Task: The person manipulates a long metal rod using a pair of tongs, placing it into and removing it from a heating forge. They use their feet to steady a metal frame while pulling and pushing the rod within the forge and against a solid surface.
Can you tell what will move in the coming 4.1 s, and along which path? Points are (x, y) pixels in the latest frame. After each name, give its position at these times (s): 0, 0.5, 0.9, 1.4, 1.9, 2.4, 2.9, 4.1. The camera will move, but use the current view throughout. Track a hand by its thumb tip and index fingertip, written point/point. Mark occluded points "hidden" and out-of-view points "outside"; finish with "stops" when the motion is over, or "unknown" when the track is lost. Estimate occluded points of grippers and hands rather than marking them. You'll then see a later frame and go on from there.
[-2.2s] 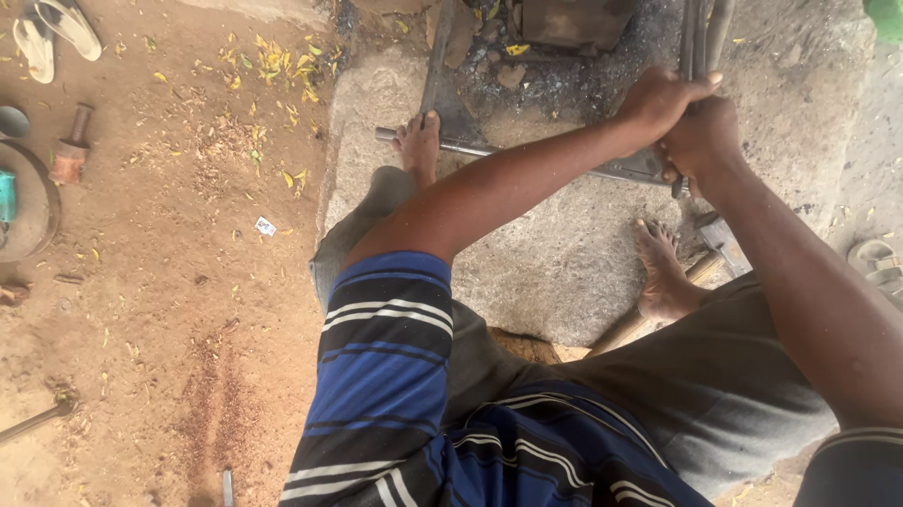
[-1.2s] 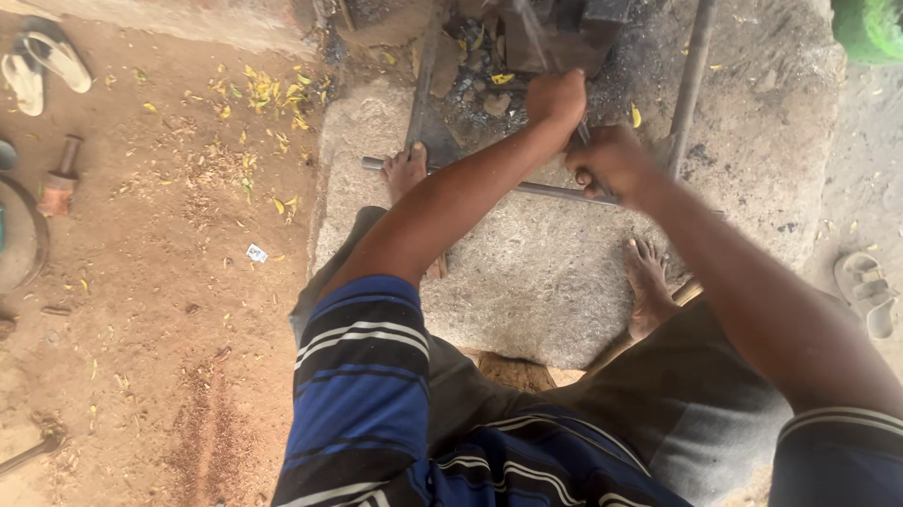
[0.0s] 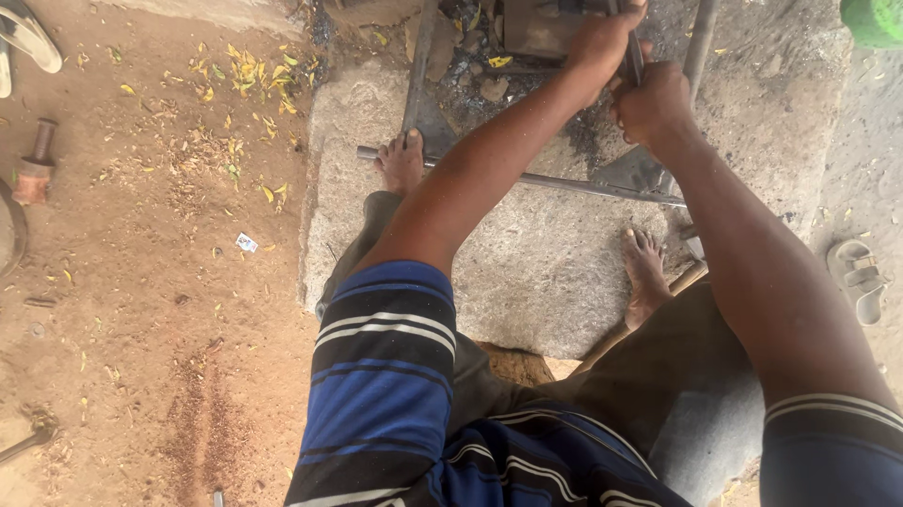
long metal tongs: (629, 39) (624, 34) (616, 33) (569, 37) (528, 54) (496, 67) (489, 85) (503, 62)
left hand: (640, 8)/(640, 32) outside/(633, 23) outside/(624, 16) (594, 40)/(583, 53) (551, 74)/(550, 86) (513, 104)/(515, 117) (505, 131)/(503, 145) (523, 102)/(522, 116)
right hand: (616, 86)/(616, 96) (610, 77)/(614, 86) (607, 83)/(610, 94) (574, 108)/(583, 105) (531, 127)/(536, 120) (493, 155)/(496, 141) (476, 184)/(486, 168) (493, 154)/(497, 164)

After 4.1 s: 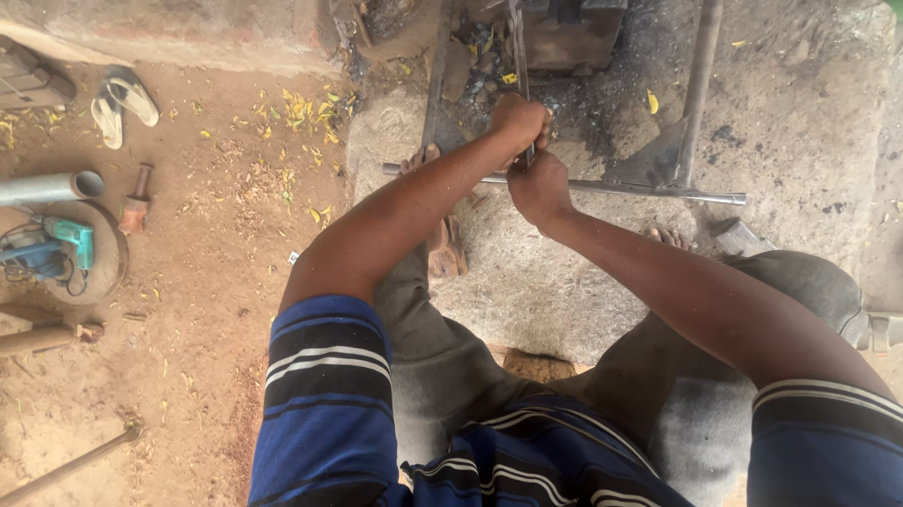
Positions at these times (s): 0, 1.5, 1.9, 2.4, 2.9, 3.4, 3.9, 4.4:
long metal tongs: (522, 77) (601, 53) (611, 50) (628, 59) (616, 44) (599, 30) (581, 57) (570, 66)
left hand: (545, 112)/(545, 125) (615, 53)/(620, 73) (627, 45)/(632, 68) (640, 18)/(643, 49) (633, 33)/(637, 57) (623, 47)/(628, 67) (599, 77)/(602, 94) (587, 98)/(590, 115)
right hand: (516, 161)/(522, 171) (587, 110)/(598, 124) (599, 107)/(609, 116) (606, 99)/(618, 107) (604, 97)/(611, 110) (600, 107)/(610, 117) (580, 130)/(587, 139) (566, 153)/(569, 157)

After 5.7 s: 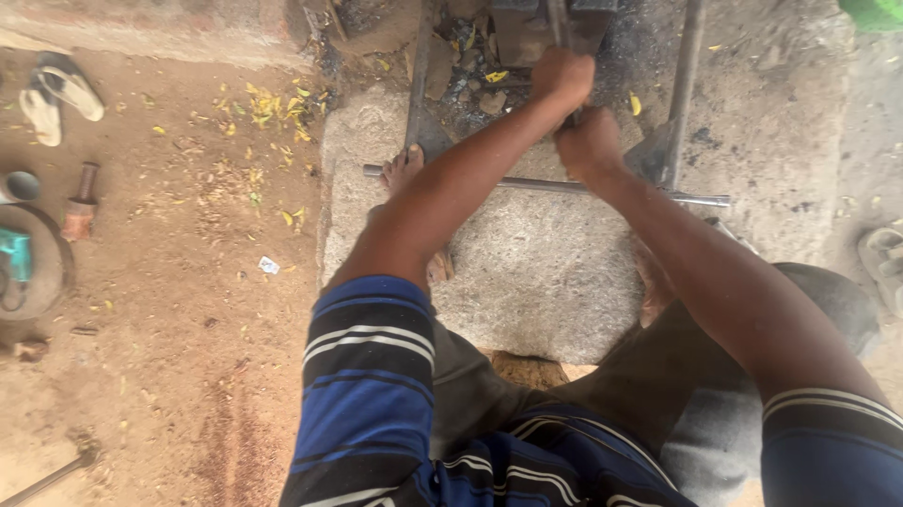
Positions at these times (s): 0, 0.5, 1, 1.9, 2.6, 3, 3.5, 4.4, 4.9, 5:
long metal tongs: (562, 49) (569, 33) (569, 29) (557, 48) (550, 66) (546, 73) (542, 67) (577, 30) (556, 27) (546, 29)
left hand: (583, 64)/(586, 81) (591, 44)/(594, 70) (593, 39)/(592, 58) (577, 71)/(574, 79) (567, 98)/(565, 111) (564, 104)/(563, 122) (565, 90)/(558, 100) (588, 13)/(583, 28) (577, 38)/(577, 60) (570, 43)/(572, 64)
right hand: (558, 122)/(565, 141) (568, 102)/(574, 109) (572, 110)/(579, 123) (561, 131)/(569, 135) (548, 156)/(551, 160) (542, 161)/(546, 167) (541, 152)/(547, 160) (572, 86)/(584, 99) (555, 108)/(569, 115) (552, 110)/(562, 120)

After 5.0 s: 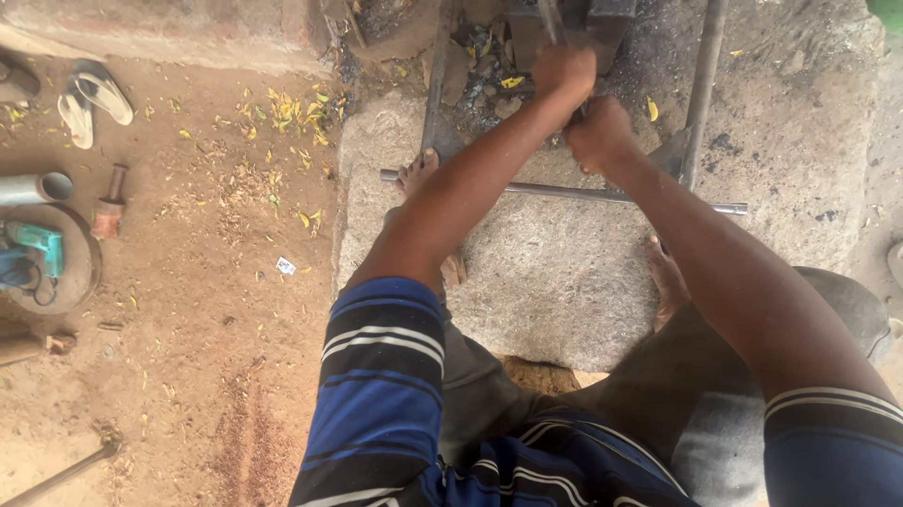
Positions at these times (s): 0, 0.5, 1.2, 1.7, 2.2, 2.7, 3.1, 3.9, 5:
long metal tongs: (559, 42) (527, 63) (512, 117) (533, 81) (554, 51) (568, 43) (557, 44) (540, 69) (558, 90)
curved flat metal blade: hidden hidden (514, 21) hidden hidden hidden hidden hidden outside
left hand: (583, 55)/(585, 76) (548, 89)/(552, 105) (526, 147)/(528, 159) (547, 110)/(547, 128) (568, 70)/(572, 87) (580, 59)/(585, 76) (571, 63)/(576, 81) (550, 96)/(549, 110) (591, 112)/(553, 118)
right hand: (563, 123)/(573, 133) (534, 138)/(535, 151) (509, 207)/(513, 218) (528, 167)/(523, 181) (551, 125)/(554, 141) (562, 110)/(565, 125) (555, 114)/(562, 131) (533, 153)/(531, 162) (546, 172)/(542, 184)

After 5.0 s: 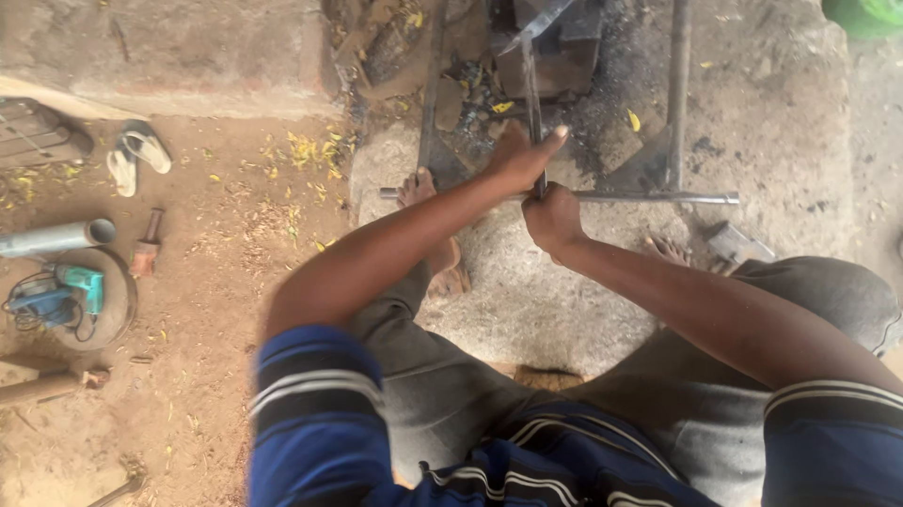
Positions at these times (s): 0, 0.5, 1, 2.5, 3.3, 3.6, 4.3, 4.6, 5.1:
long metal tongs: (535, 115) (711, 110) (783, 117) hidden hidden (747, 88) (680, 53) (643, 75) (641, 75)
curved flat metal blade: (536, 25) hidden hidden hidden hidden hidden (731, 40) stops
left hand: (568, 134)/(533, 142) (553, 341)/(581, 262) (543, 234)/(536, 177) (576, 179)/(561, 149) (562, 271)/(552, 234) (553, 388)/(554, 322) (517, 395)/(510, 339) (541, 431)/(530, 374) (530, 419)/(525, 363)
right hand: (533, 194)/(531, 205) (691, 161)/(700, 166) (763, 152)/(771, 156) unknown

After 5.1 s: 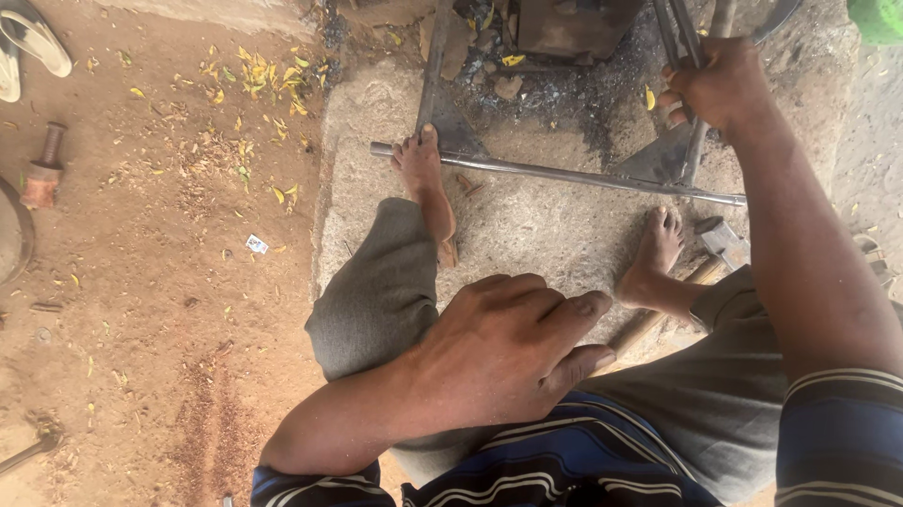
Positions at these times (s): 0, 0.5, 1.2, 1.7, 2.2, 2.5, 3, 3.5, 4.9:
long metal tongs: (679, 38) (669, 36) (648, 44) (675, 9) (675, 14) (688, 11) outside (638, 52) (687, 49)
left hand: (594, 359)/(595, 304) (603, 360)/(598, 304) (633, 361)/(627, 311) (637, 316)/(635, 260) (661, 233)/(629, 220) (670, 39)/(630, 39) (679, 31)/(668, 47) (666, 41)/(646, 73) (697, 63)/(683, 94)
right hand: (673, 78)/(678, 60) (668, 72)/(672, 71) (633, 59)/(624, 52) (654, 45)/(660, 32) (652, 52)/(649, 47) (648, 53)/(641, 52) (632, 49)/(618, 57) (630, 53)/(620, 64) (665, 81)/(656, 94)

